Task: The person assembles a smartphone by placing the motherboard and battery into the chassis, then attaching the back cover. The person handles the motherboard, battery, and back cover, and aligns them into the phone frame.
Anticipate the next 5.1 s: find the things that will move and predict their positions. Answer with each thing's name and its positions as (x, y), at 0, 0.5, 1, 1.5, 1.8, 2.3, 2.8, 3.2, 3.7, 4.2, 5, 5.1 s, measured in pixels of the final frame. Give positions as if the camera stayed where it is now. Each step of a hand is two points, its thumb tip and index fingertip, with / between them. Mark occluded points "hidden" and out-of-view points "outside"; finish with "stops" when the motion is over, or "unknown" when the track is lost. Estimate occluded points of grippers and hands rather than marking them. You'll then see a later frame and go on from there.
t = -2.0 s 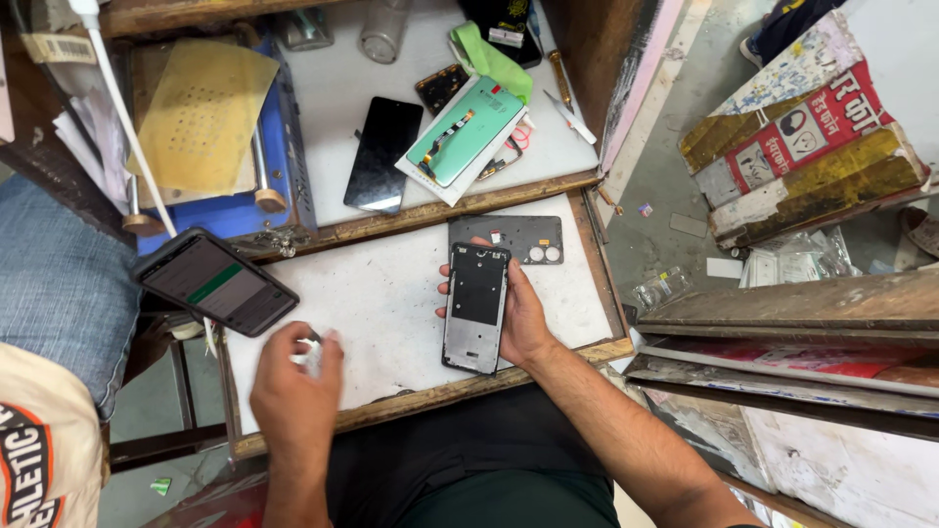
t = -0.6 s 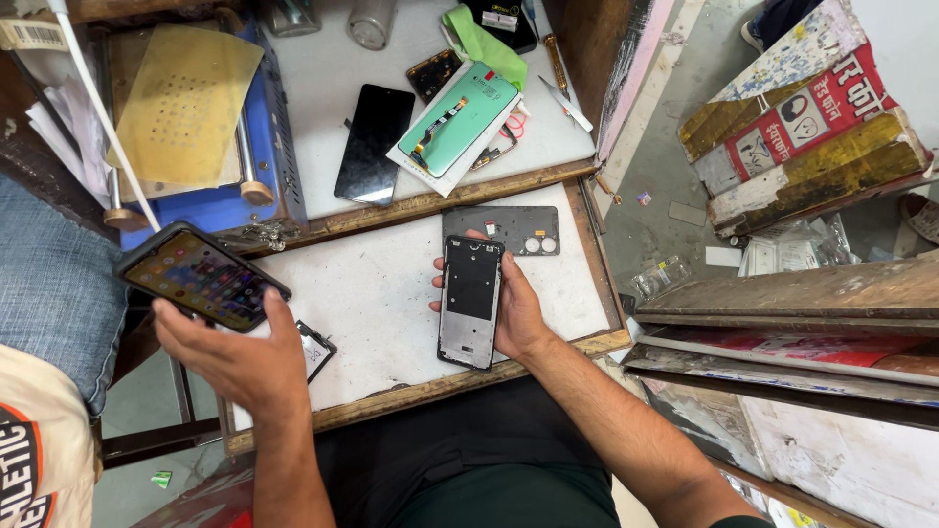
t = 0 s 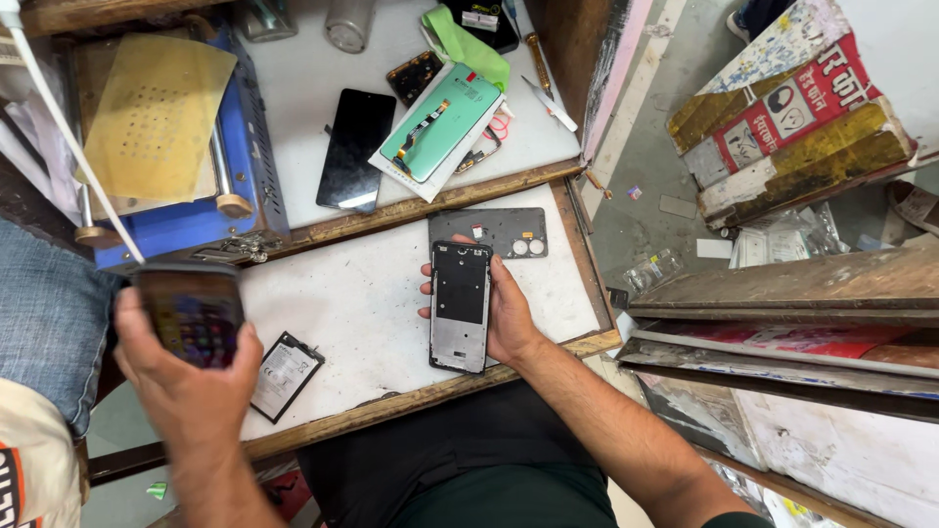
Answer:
open phone chassis: (459, 307) (464, 304) (460, 299) (461, 300) (468, 298) (467, 317) (479, 331) (420, 360) (485, 405) (466, 324) (461, 319) (464, 316)
black smartphone in a case: (191, 323) (247, 322) (232, 345) stops
replacement screen with green backing: (440, 123) (440, 123) (440, 123) (454, 112) (442, 125) (398, 288) (386, 312) (341, 330) (368, 320) (360, 306) stops
light green cloth: (469, 47) (469, 47) (469, 47) (469, 47) (469, 47) (469, 47) (469, 47) (469, 47) (469, 47) (469, 47) (378, 207) (403, 285)
left hand: (241, 333)/(134, 314) (291, 340)/(263, 306) (417, 185)/(395, 133) (443, 168)/(427, 91) (433, 180)/(405, 115) (414, 348)/(356, 298) (344, 311)/(403, 305) (305, 329)/(349, 311) (356, 317)/(365, 310) (419, 86)/(406, 83) (370, 178)/(372, 181) (427, 276)/(414, 266)
right hand: (498, 251)/(450, 237) (502, 248)/(453, 234) (504, 246)/(469, 221) (502, 241)/(454, 224) (516, 241)/(465, 219) (510, 250)/(437, 249) (522, 259)/(454, 249) (449, 304)/(384, 285) (552, 339)/(453, 334) (503, 258)/(445, 252) (481, 259)/(438, 253) (482, 259)/(440, 252)

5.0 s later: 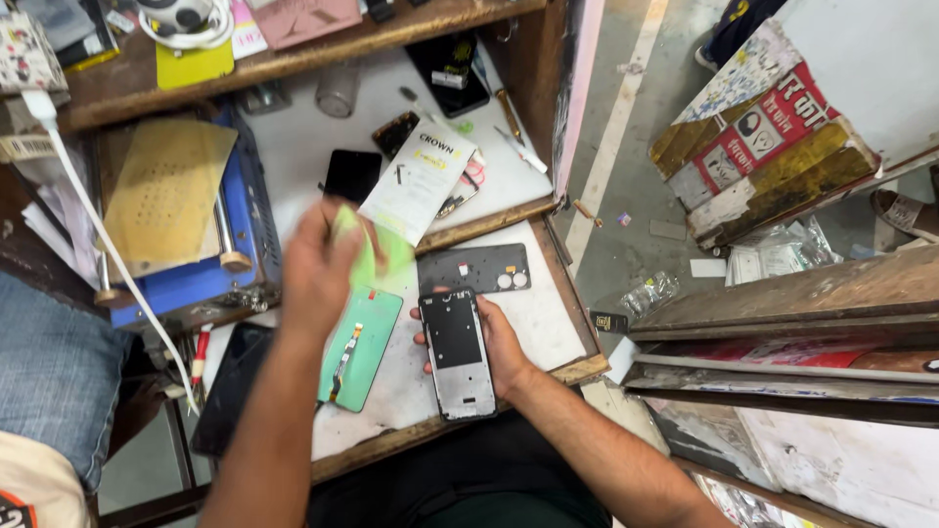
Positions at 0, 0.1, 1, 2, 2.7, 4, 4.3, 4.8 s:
open phone chassis: (458, 353) (460, 350) (464, 337) (458, 350) (469, 345) (476, 360) (464, 355) (464, 354)
light green cloth: (370, 252) (398, 324) (490, 387) (439, 409) (456, 421) (464, 326) (290, 150) (293, 153)
left hand: (362, 227)/(364, 230) (420, 313)/(407, 305) (488, 391)/(492, 376) (439, 414)/(434, 403) (451, 421)/(454, 406) (460, 319)/(464, 309) (367, 242)/(337, 181) (389, 369)/(342, 305)
right hand: (474, 294)/(432, 291) (474, 294)/(434, 289) (497, 278)/(443, 278) (484, 293)/(444, 285) (499, 290)/(458, 280) (504, 303)/(455, 310) (501, 297)/(458, 287) (499, 292)/(454, 285)

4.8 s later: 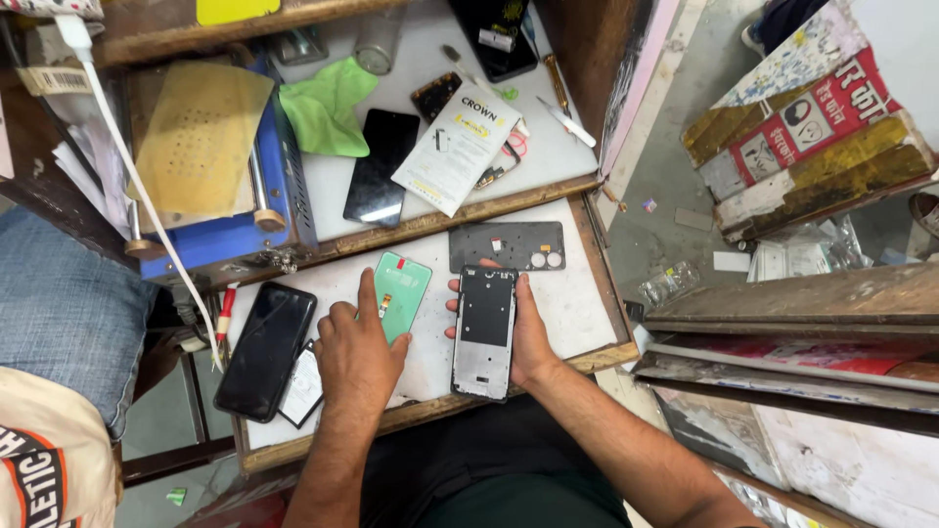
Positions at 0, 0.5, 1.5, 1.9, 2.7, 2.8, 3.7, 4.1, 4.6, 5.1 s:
open phone chassis: (484, 331) (482, 330) (479, 320) (480, 319) (477, 323) (475, 327) (463, 337) (477, 326) (469, 337) (450, 321)
replacement screen with green backing: (392, 305) (385, 322) (385, 347) (381, 370) (390, 366) (389, 356) (389, 333) (449, 335) (462, 332) (445, 317)
left hand: (408, 341)/(364, 273) (378, 319)/(376, 304) (415, 384)/(369, 328) (416, 413)/(357, 350) (423, 411)/(359, 346) (425, 399)/(360, 336) (444, 369)/(368, 311) (480, 382)/(433, 315) (491, 382)/(451, 321) (435, 349)/(388, 308)
right hand: (526, 271)/(478, 261) (526, 271)/(477, 260) (546, 280)/(509, 251) (545, 282)/(509, 251) (538, 287)/(501, 253) (535, 291)/(498, 256) (514, 310)/(481, 266) (509, 318)/(479, 269) (507, 322)/(476, 268) (489, 291)/(469, 274)

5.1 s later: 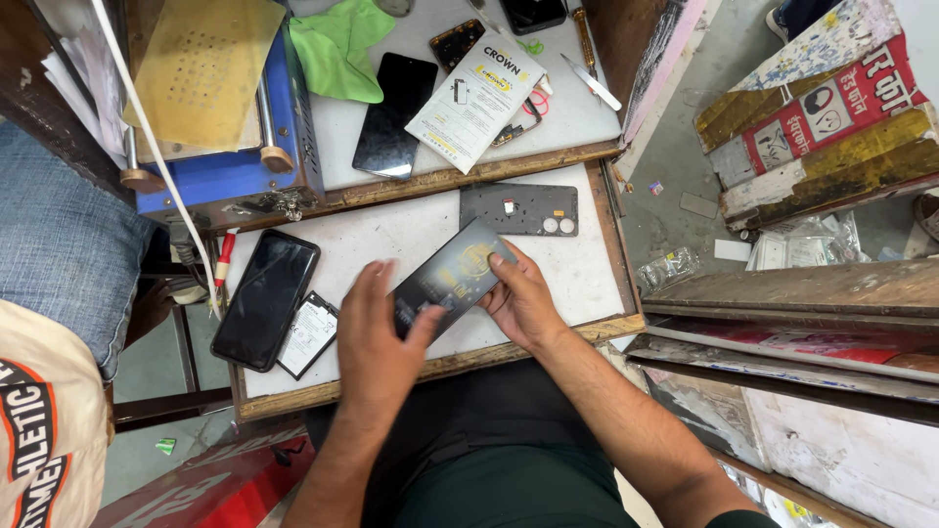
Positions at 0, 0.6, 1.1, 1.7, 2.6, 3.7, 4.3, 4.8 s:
open phone chassis: (453, 286) (472, 275) (457, 284) (450, 292) (451, 293) (451, 296) (452, 295) (455, 287)
replacement screen with green backing: (450, 280) (469, 273) hidden hidden hidden hidden hidden hidden
left hand: (437, 313)/(391, 267) (437, 333)/(431, 312) (451, 308)/(447, 282) (438, 288)/(435, 263) (424, 303)/(436, 267) (426, 304)/(437, 270) (423, 300)/(436, 270) (424, 289)/(442, 263)
right hand: (494, 258)/(475, 240) (505, 236)/(483, 211) (496, 226)/(432, 230) (479, 242)/(421, 250) (451, 266)/(428, 248) (451, 295)/(429, 251) (457, 295)/(438, 248) (462, 245)/(436, 242)

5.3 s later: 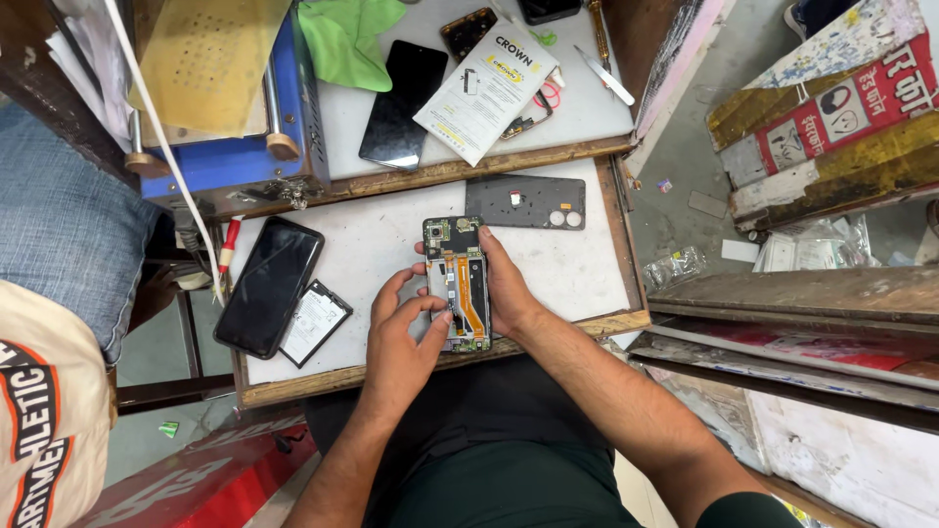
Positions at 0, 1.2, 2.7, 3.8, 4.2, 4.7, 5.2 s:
left hand: (448, 319)/(440, 304) (455, 316)/(448, 310) (449, 308)/(440, 278) (450, 307)/(442, 282) stops
right hand: (483, 226)/(426, 236) (489, 234)/(436, 237) (450, 279)/(445, 249) (453, 267)/(450, 249) (451, 288)/(448, 250) stops

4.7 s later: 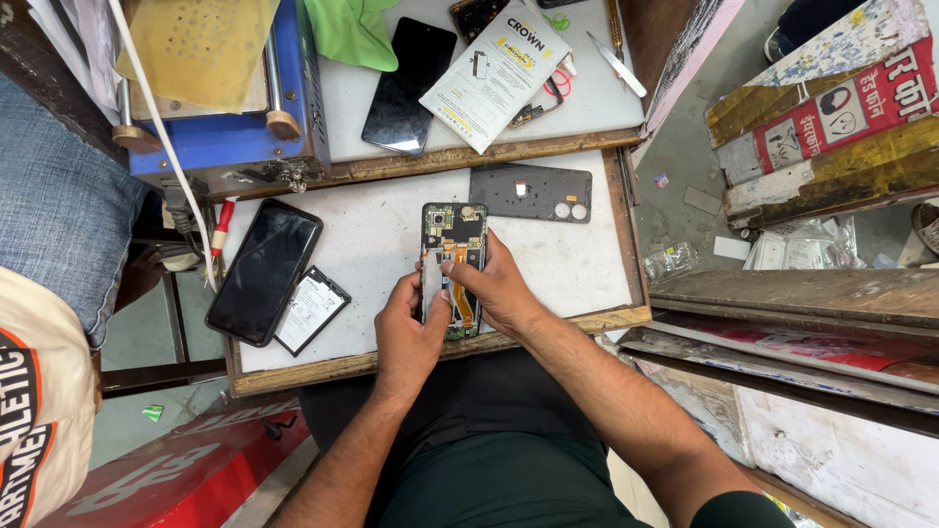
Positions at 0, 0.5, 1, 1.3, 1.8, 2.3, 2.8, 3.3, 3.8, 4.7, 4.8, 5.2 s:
open phone chassis: (452, 271) (451, 272) (451, 272) (455, 275) (459, 273) (452, 264) (454, 264) (452, 262) (453, 263) (455, 245) stops
phone battery with white label: (310, 309) (310, 309) (310, 309) (310, 309) (310, 309) (308, 307) (312, 305) (352, 300) (349, 300) (449, 267) stops
left hand: (443, 294)/(436, 273) (443, 291)/(438, 278) (444, 290)/(438, 278) (446, 293)/(440, 283) (450, 292)/(443, 287) (315, 330)/(287, 300) (335, 324)/(300, 284) (362, 323)/(348, 290) (342, 314)/(351, 272) (477, 278)/(448, 241) (479, 276)/(450, 240) (471, 276)/(457, 239)
right hand: (448, 269)/(448, 239) (449, 271)/(447, 241) (448, 269)/(448, 240) (452, 262)/(448, 241) (453, 256)/(448, 242) (450, 272)/(445, 227) (449, 254)/(453, 226) (447, 250)/(450, 226) (449, 248)/(451, 227) (498, 218)/(445, 207) (495, 219)/(442, 208) (496, 220)/(450, 212)

